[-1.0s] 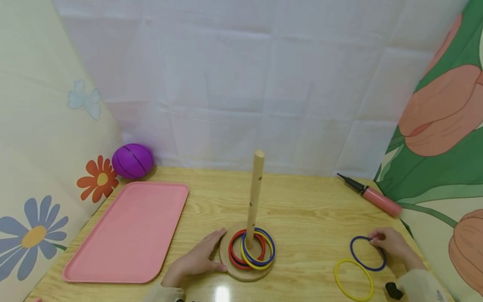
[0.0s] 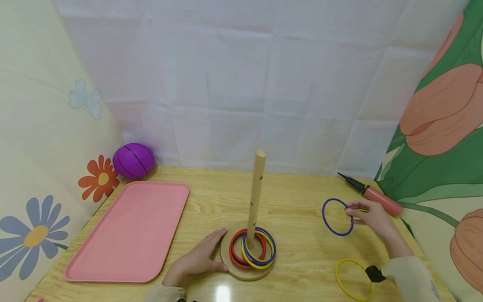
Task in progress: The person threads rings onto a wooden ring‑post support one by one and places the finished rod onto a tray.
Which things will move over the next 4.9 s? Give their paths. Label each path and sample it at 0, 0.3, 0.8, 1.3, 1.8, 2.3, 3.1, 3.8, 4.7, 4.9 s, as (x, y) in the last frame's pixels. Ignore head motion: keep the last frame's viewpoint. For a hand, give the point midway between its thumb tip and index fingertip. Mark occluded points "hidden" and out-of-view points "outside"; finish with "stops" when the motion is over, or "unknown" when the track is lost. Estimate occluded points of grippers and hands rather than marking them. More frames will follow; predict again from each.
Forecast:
blue plastic ring: (338, 216) (322, 204) (300, 189) (280, 177) (265, 170) (263, 186) (259, 221) (256, 243) stops
right hand: (328, 207) (314, 193) (293, 176) (278, 168) (268, 165) (264, 180) (256, 212) (252, 229) (264, 226) (273, 226)

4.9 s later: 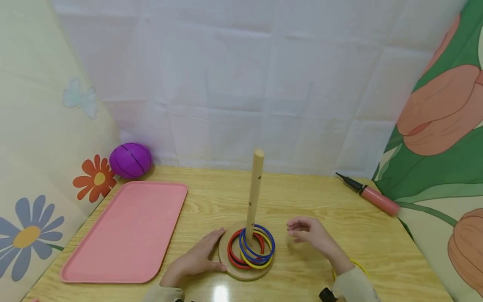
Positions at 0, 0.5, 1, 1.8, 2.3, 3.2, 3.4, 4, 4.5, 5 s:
yellow plastic ring: (352, 280) (352, 280) (352, 280) (347, 277) (335, 264) (311, 219) (303, 212) (287, 198) (273, 170) (262, 179)
right hand: (272, 226) (301, 236) (320, 254) (325, 256) (321, 247) (305, 206) (299, 200) (282, 184) (273, 164) (265, 175)

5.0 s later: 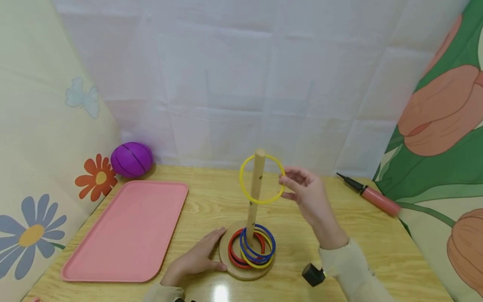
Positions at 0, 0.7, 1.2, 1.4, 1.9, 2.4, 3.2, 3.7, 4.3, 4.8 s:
yellow plastic ring: (263, 179) (261, 207) (258, 226) (257, 236) (260, 240) (259, 240) (254, 229) stops
right hand: (266, 174) (260, 203) (257, 220) (256, 225) (255, 227) (244, 216) (232, 212) stops

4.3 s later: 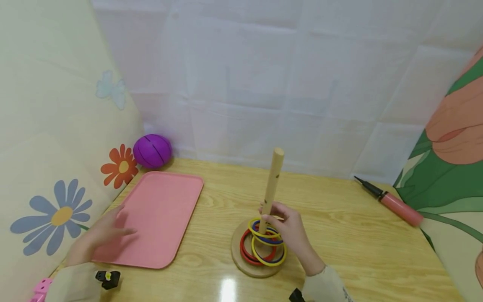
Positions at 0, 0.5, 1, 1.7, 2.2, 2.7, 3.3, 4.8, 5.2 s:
yellow plastic ring: (266, 227) (266, 227) (265, 227) (266, 227) (265, 227) (267, 227) (289, 218) stops
wooden ring post with round base: (263, 226) (263, 226) (263, 227) (263, 227) (263, 227) (265, 226) (287, 212) (289, 209) (287, 207)
pink plastic tray: (150, 218) (151, 218) (165, 215) (171, 215) (184, 216) (193, 218) (210, 219) (252, 229) (261, 231)
left hand: (119, 214) (113, 217) (116, 223) (119, 228) (134, 228) (143, 228) (160, 230) (201, 233) (209, 235)
right hand: (246, 209) (246, 208) (245, 208) (245, 209) (245, 209) (249, 208) (270, 198) (272, 195) (270, 193)

